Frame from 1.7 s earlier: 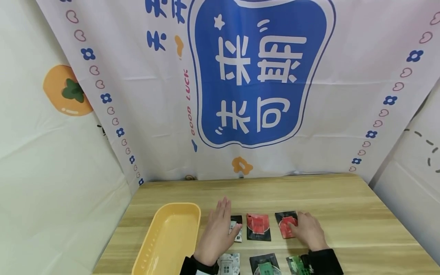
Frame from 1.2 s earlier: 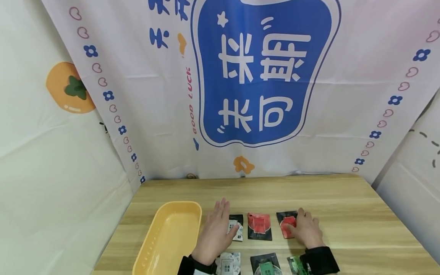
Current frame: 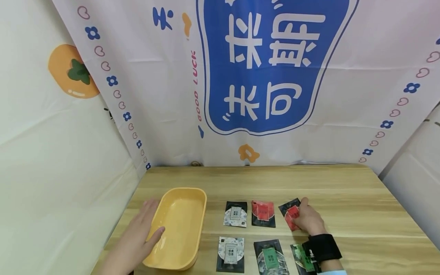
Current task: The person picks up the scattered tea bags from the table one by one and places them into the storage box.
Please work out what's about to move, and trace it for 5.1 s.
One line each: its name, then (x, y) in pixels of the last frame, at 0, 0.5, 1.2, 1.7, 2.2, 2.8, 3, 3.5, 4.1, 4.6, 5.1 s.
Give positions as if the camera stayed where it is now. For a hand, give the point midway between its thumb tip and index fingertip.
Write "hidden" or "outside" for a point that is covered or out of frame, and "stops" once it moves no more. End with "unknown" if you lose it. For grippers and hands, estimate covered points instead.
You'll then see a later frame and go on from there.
red and black tea bag: (291, 214) (293, 214) (294, 215) (295, 212) (291, 205) (285, 200) (283, 201) (278, 201) (272, 199) (267, 198) (264, 196)
left hand: (156, 214) (153, 215) (153, 224) (152, 226) stops
right hand: (291, 211) (293, 212) (295, 210) (293, 213) (290, 208) (285, 201) (283, 202) (278, 201) (271, 201) (268, 199) (264, 198)

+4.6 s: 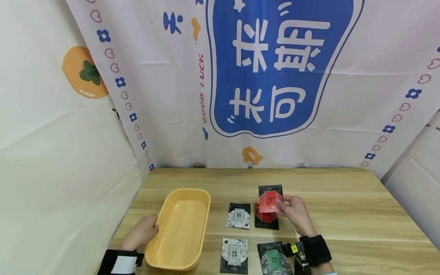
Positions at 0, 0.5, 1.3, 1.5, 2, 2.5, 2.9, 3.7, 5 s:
red and black tea bag: (271, 199) (268, 197) (261, 197) (258, 198) (256, 199) (254, 197) (250, 197) (243, 199) (233, 200)
right hand: (271, 200) (268, 199) (261, 200) (258, 201) (255, 201) (252, 200) (249, 201) (242, 202) (233, 205)

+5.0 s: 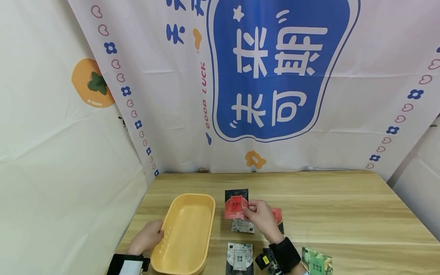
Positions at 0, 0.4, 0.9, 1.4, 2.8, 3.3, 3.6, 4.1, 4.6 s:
red and black tea bag: (236, 204) (233, 205) (228, 208) (226, 209) (214, 214) (210, 216) (208, 217) (204, 220) (200, 223)
right hand: (237, 209) (234, 212) (229, 212) (228, 213) (216, 215) (211, 217) (209, 218) (205, 221) (202, 223)

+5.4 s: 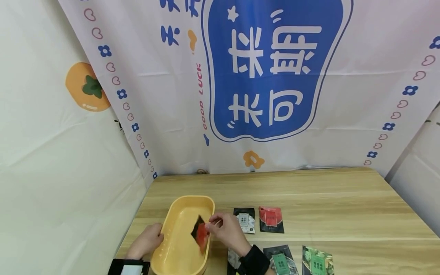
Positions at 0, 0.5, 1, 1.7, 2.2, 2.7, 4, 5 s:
red and black tea bag: (271, 220) (271, 220) (271, 220) (267, 218) (271, 216) (274, 205) (269, 203) (263, 204)
right hand: (202, 223) (227, 212) (253, 208) (262, 216) (267, 212) (272, 203) (268, 202) (262, 200)

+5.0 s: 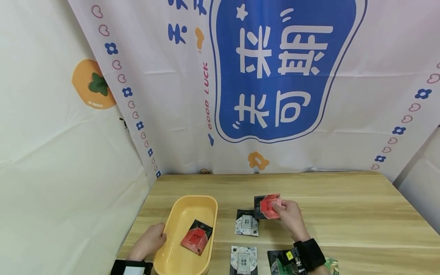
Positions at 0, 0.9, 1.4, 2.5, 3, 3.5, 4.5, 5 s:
red and black tea bag: (267, 207) (260, 206) (255, 208) (247, 208) (243, 209) (242, 209) (230, 213) (224, 215)
right hand: (267, 203) (259, 202) (254, 204) (246, 204) (242, 206) (240, 206) (229, 210) (224, 212)

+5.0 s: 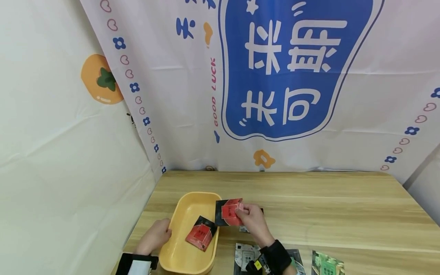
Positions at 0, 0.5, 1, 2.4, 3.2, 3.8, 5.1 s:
red and black tea bag: (229, 212) (226, 213) (219, 214) (205, 224) (191, 249) stops
white and black tea bag: (244, 229) (244, 229) (244, 229) (244, 229) (244, 229) (244, 229) (257, 220)
right hand: (229, 209) (225, 209) (220, 211) (207, 218) (231, 206) (249, 208) (249, 216)

